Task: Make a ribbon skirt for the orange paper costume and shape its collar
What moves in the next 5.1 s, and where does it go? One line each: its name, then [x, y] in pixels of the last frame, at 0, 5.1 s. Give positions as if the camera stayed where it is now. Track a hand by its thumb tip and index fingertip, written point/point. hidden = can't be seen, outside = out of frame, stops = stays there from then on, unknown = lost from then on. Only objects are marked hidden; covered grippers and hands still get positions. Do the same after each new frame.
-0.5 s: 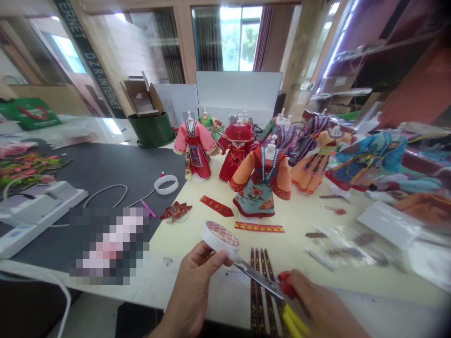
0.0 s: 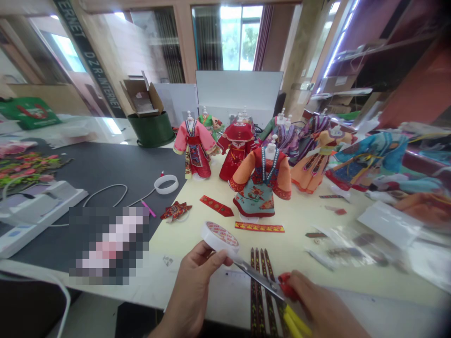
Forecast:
left hand: [227, 248]/[230, 243] [228, 248]/[218, 223]

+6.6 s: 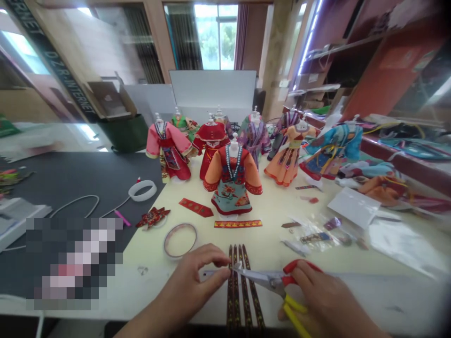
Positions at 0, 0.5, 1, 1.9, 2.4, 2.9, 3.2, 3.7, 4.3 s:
scissors with red and yellow handles: [279, 286] [277, 288] [277, 289] [318, 228] [313, 219] stops
small white piece of tape: [237, 267] [237, 271] [237, 272] [225, 233] [236, 239] [236, 241] [237, 242] [233, 237] hidden
left hand: [229, 267]/[233, 268] [237, 271]/[239, 280] [237, 269]/[238, 281] [228, 237]/[229, 234] [240, 244]/[240, 242] [239, 244]/[241, 244] [241, 243]/[243, 245] [238, 239]/[239, 242] [258, 294]/[253, 279]
right hand: [286, 302]/[289, 278] [285, 301]/[287, 277] [285, 300]/[287, 277] [322, 234]/[326, 223] [293, 224]/[289, 223] [240, 240]/[238, 244] [242, 239]/[243, 245] [249, 240]/[250, 248] [246, 238]/[250, 245]

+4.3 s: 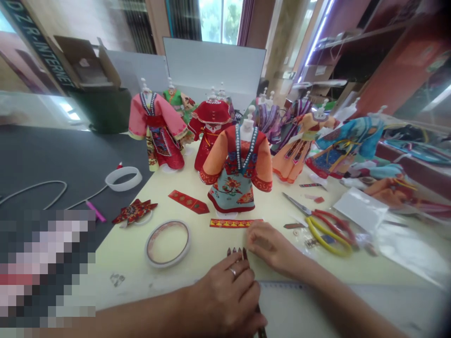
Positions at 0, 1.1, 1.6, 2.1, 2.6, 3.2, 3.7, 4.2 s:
left hand: [266, 318]/[258, 295] [268, 308]/[258, 281] [267, 306]/[258, 279] [265, 304]/[259, 274] [265, 310]/[260, 269] [266, 310]/[260, 271] stops
right hand: [249, 242]/[254, 251] [248, 243]/[250, 253] [248, 243]/[249, 252] [248, 244]/[248, 252] [248, 244]/[248, 252] [250, 244]/[248, 239] stops

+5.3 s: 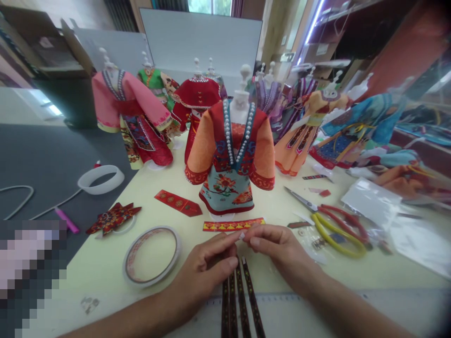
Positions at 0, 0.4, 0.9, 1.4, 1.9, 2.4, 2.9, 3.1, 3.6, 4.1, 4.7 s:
small white piece of tape: [242, 236] [245, 238] [247, 240] [245, 245] [242, 250] [240, 250] [241, 254] [241, 255] [241, 257] [242, 258] [239, 255]
left hand: [238, 258]/[248, 235] [240, 260]/[250, 236] [242, 262]/[254, 239] [240, 252]/[249, 238] [241, 250]/[237, 250] [238, 250]/[234, 252] [237, 255]/[236, 262] [237, 258]/[236, 265] [239, 258]/[236, 262] [241, 259]/[237, 263] [249, 337]/outside
right hand: [250, 240]/[245, 240] [250, 239]/[251, 244] [250, 240]/[253, 247] [255, 246]/[259, 255] [249, 248]/[251, 257] [245, 250]/[249, 260] [246, 254]/[248, 260] [245, 254]/[249, 264] [243, 251]/[249, 262] [244, 253]/[251, 263] [244, 244]/[246, 255]

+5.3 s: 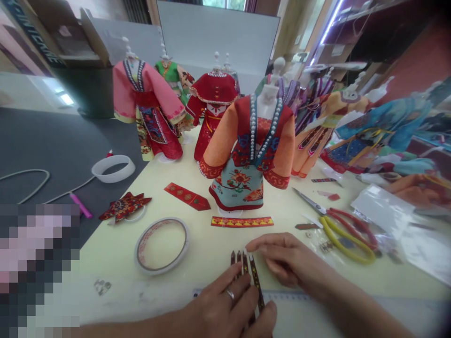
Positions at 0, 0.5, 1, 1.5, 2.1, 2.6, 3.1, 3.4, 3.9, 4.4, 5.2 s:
small white piece of tape: [245, 249] [244, 253] [238, 254] [236, 254] [237, 254] [237, 255] [238, 256] [238, 255] [238, 255] hidden hidden
left hand: [266, 327]/[273, 306] [262, 321]/[271, 296] [256, 315]/[266, 293] outside/[264, 288] outside/[263, 286] outside/[262, 286] outside/[262, 284] outside/[261, 283] outside/[262, 283] outside/[263, 278] [258, 311]/[263, 278]
right hand: [259, 247]/[248, 252] [257, 253]/[246, 257] [252, 254]/[238, 258] [249, 252]/[235, 255] [249, 254]/[234, 257] [250, 252]/[235, 254] [252, 255]/[235, 253] stops

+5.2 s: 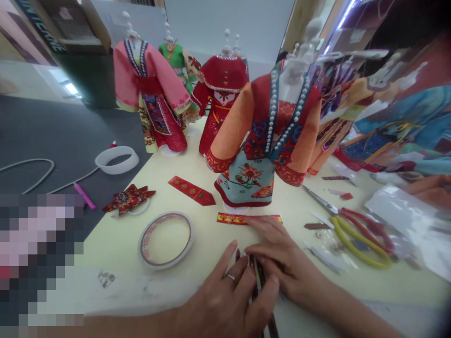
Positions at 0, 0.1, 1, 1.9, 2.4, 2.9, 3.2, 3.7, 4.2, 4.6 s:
left hand: [267, 315]/[273, 279] [268, 317]/[273, 280] [249, 242]/[264, 231] [257, 269]/[264, 233] [274, 327]/[268, 297] [277, 337]/[268, 290] outside/[268, 287] [275, 327]/[268, 281] [276, 324]/[266, 279] [278, 322]/[268, 278]
right hand: [262, 254]/[242, 252] [263, 255]/[242, 254] [273, 241]/[262, 239] [275, 244]/[281, 255] [269, 250]/[270, 256] [266, 249]/[265, 255] [264, 247]/[265, 254] [261, 244]/[262, 251] stops

